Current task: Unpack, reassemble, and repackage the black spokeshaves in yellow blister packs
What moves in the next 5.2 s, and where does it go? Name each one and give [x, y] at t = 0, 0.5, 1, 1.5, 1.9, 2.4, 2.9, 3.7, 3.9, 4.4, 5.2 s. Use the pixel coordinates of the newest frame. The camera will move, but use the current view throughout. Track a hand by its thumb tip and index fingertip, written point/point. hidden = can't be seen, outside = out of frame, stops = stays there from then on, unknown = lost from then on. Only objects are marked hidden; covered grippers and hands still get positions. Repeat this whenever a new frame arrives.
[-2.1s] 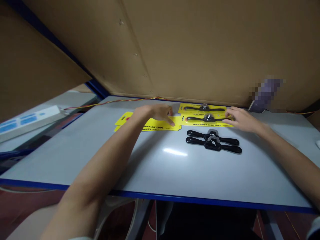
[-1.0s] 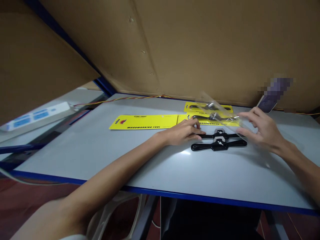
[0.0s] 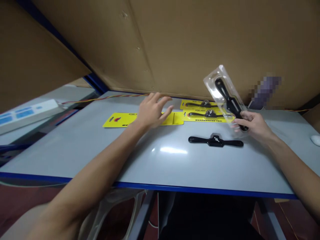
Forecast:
black spokeshave: [231, 105] [232, 111] [222, 129] [220, 130] [220, 127] [221, 126] [217, 124] hidden hidden hidden hidden
yellow backing card: [138, 120] [138, 118] [144, 109] [164, 125] [163, 125] [162, 125] [181, 120] [203, 123] [202, 124] [204, 120] [207, 105]
clear plastic blister: [229, 100] [230, 108] [221, 131] [220, 132] [220, 130] [220, 129] [220, 126] [236, 123] [236, 124] hidden hidden
clear plastic blister: hidden hidden hidden [271, 130] [271, 130] [271, 130] [271, 130] [271, 130] [271, 130] [271, 130] [258, 122]
left hand: [172, 107]/[172, 101] [166, 106]/[162, 110] [169, 109]/[167, 104] [188, 134]/[184, 126] [187, 127]/[181, 126] [188, 124]/[182, 125] [207, 126]/[203, 114] [228, 125]/[225, 115] [225, 121]/[223, 119] [235, 117]/[219, 114] [227, 106]/[223, 108]
right hand: [233, 119]/[235, 119] [238, 117]/[239, 123] [229, 131]/[230, 131] [230, 127]/[224, 124] [229, 124]/[226, 123] [229, 124]/[226, 122] [227, 121]/[221, 118] [233, 122]/[233, 118] [228, 127]/[233, 122] [231, 123]/[228, 118] [256, 124]/[260, 118]

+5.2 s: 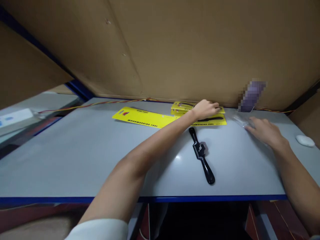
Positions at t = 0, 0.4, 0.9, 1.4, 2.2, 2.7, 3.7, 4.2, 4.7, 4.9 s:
black spokeshave: [200, 151] [200, 151] [199, 152] [207, 150] [209, 148] [216, 143] [225, 136] [226, 133] [225, 136] [223, 138]
yellow backing card: [145, 118] [145, 118] [145, 118] [145, 118] [145, 118] [143, 118] [177, 129] [169, 128] [170, 136] [173, 139]
clear plastic blister: [247, 124] [218, 158] [222, 135] [219, 145] [214, 155] [217, 149] [222, 140] [223, 137] [222, 138] [221, 141]
left hand: [217, 110]/[214, 112] [200, 103]/[190, 112] [197, 150]/[202, 143] [204, 150]/[200, 145] [189, 140]/[199, 129] [170, 116]/[167, 114] [195, 135]/[195, 134] [192, 129]/[188, 118] [195, 136]/[192, 127] [200, 138]/[195, 128]
right hand: [246, 126]/[250, 120] [208, 145]/[216, 143] [218, 130]/[223, 130] [214, 133]/[207, 139] [213, 158]/[203, 150] unknown

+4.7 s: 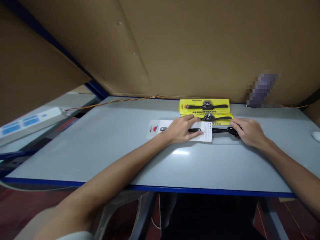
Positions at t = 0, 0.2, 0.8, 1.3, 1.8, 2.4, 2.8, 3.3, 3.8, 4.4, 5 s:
black spokeshave: [233, 131] [231, 133] [217, 132] [222, 126] [216, 119] [209, 109] [212, 111] [209, 111] [214, 110] [214, 125] [207, 122]
yellow backing card: [179, 131] [182, 133] [178, 131] [190, 122] [210, 128] [207, 110] [208, 113] [207, 112] [210, 108] [207, 124] [180, 117]
clear plastic blister: [230, 134] [229, 136] [223, 135] [228, 131] [216, 134] [209, 108] [211, 110] [209, 110] [215, 108] [214, 124] [211, 120]
left hand: [203, 132]/[199, 122] [207, 134]/[202, 124] [209, 126]/[200, 119] [174, 117]/[163, 122] [195, 124]/[186, 114] [184, 109]/[186, 109] [174, 109]/[177, 113] [179, 110]/[175, 117] [184, 109]/[182, 117] [191, 118]/[197, 117] [167, 100]/[160, 108]
right hand: [231, 122]/[230, 128] [228, 124]/[227, 129] [230, 133]/[230, 129] [238, 125]/[238, 125] [228, 129]/[228, 123] [237, 115]/[234, 114] [230, 120]/[228, 111] [231, 119]/[230, 108] [233, 121]/[234, 111] [222, 129]/[217, 116] [218, 130]/[218, 127]

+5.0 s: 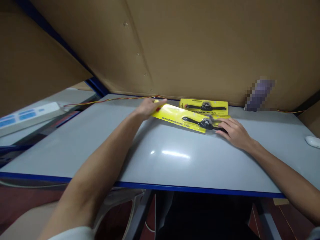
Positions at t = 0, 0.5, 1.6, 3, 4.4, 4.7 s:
black spokeshave: [206, 124] [210, 130] stops
black spokeshave: [208, 119] [208, 119] [208, 119] [212, 113] stops
yellow backing card: [179, 117] [158, 113] [153, 116] stops
yellow backing card: [213, 117] [213, 117] [213, 117] [207, 115] [205, 112] [203, 111]
clear plastic blister: [210, 122] [239, 116] [262, 124] stops
clear plastic blister: [208, 118] [208, 118] [208, 118] [211, 112] stops
left hand: [168, 100]/[160, 108] [147, 98]/[144, 98] [190, 121]/[191, 120] [187, 111]/[186, 106] [173, 99]/[175, 100] [183, 109]/[185, 107]
right hand: [217, 132]/[216, 128] [251, 122]/[250, 111] [226, 131]/[228, 128] [214, 120]/[209, 110] stops

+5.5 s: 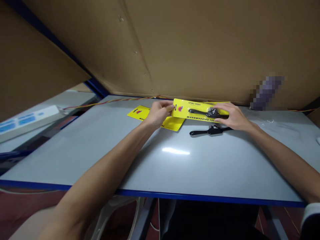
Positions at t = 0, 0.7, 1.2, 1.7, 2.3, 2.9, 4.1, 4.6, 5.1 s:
black spokeshave: [208, 110] [208, 110] [208, 110] [208, 110] [208, 110] [208, 110] [212, 105] [213, 115] [213, 115]
black spokeshave: [213, 113] [219, 119] [219, 119] [218, 120] [213, 124] stops
yellow backing card: [206, 112] [206, 112] [206, 112] [206, 112] [206, 112] [206, 112] [195, 102] [143, 115] [145, 124]
yellow backing card: [201, 111] [152, 114] [146, 119] [144, 123] [150, 128] [141, 129] [138, 130] stops
clear plastic blister: [209, 110] [209, 110] [209, 110] [209, 110] [209, 110] [209, 110] [212, 104] [216, 94] [261, 118]
clear plastic blister: [213, 112] [226, 101] [266, 122] [267, 122] [267, 122] [267, 122] [267, 122] hidden hidden
left hand: [177, 107]/[176, 105] [128, 102]/[127, 102] [174, 116]/[175, 113] [177, 113]/[172, 110] [182, 122]/[180, 119] [177, 132]/[183, 119] [177, 93]/[179, 98] [116, 98]/[116, 98] [180, 123]/[179, 117]
right hand: [214, 119]/[210, 108] [232, 111]/[230, 100] [273, 127]/[271, 118] [220, 135]/[218, 121] [214, 134]/[210, 119] [214, 115]/[208, 104] [211, 112]/[210, 100] [224, 104]/[223, 92] [260, 120]/[258, 113]

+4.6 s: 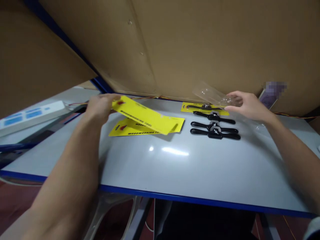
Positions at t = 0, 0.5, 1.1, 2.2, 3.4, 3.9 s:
black spokeshave: [206, 107] [206, 107] [206, 107] [210, 101] [211, 110] [211, 110]
yellow backing card: [145, 115] [147, 124] [151, 124] [151, 124] [151, 124] hidden
yellow backing card: [203, 108] [203, 108] [203, 108] [201, 100] [150, 123] [151, 123]
clear plastic blister: [218, 97] [262, 123] [272, 131] [272, 131] [272, 131] hidden
clear plastic blister: [206, 107] [206, 107] [206, 107] [210, 100] [252, 108] [263, 117]
left hand: [121, 96]/[121, 97] [181, 124]/[180, 118] [184, 108]/[185, 103] [188, 92]/[192, 93] [128, 109]/[129, 107] [177, 120]/[175, 117]
right hand: [225, 108]/[225, 95] [260, 125]/[259, 118] [213, 115]/[209, 116] [208, 108]/[208, 98] [253, 114]/[252, 101] [245, 109]/[242, 101]

